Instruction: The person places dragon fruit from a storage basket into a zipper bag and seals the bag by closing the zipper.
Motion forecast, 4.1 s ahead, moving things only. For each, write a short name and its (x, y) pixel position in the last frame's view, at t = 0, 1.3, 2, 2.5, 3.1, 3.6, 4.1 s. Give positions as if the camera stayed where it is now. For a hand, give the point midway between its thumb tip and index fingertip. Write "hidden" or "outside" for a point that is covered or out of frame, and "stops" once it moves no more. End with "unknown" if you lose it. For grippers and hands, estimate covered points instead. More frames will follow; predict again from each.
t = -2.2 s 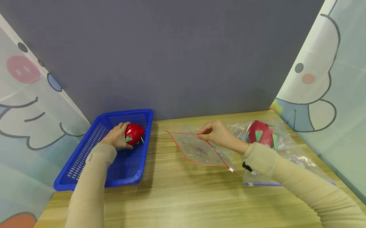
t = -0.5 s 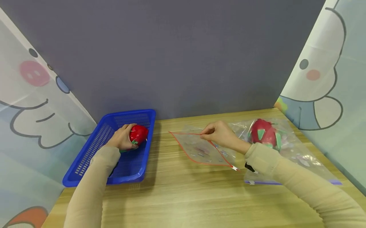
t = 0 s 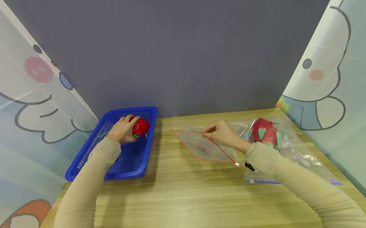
red toy dragon fruit: (140, 128) (149, 128) (181, 137) (192, 142) (196, 149) (194, 146) (194, 142)
clear cartoon-print bag with red zipper: (206, 145) (209, 145) (211, 146) (213, 148) (213, 146) (209, 143) (203, 139)
left hand: (135, 129) (144, 130) (178, 140) (189, 144) (193, 152) (194, 149) (195, 141)
right hand: (202, 136) (204, 136) (202, 137) (202, 133) (199, 130) (193, 132) (193, 130)

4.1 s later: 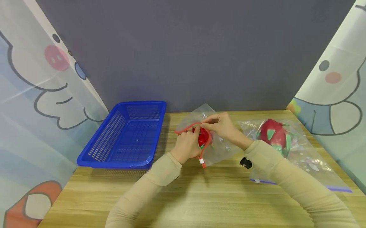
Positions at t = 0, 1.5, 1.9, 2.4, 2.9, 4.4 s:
clear cartoon-print bag with red zipper: (210, 136) (207, 136) (207, 136) (201, 140) (202, 140) (203, 138)
left hand: (202, 138) (201, 137) (190, 144) (188, 145) (191, 143) (187, 130)
right hand: (201, 126) (203, 121) (206, 119) (204, 120) (207, 120) (220, 152)

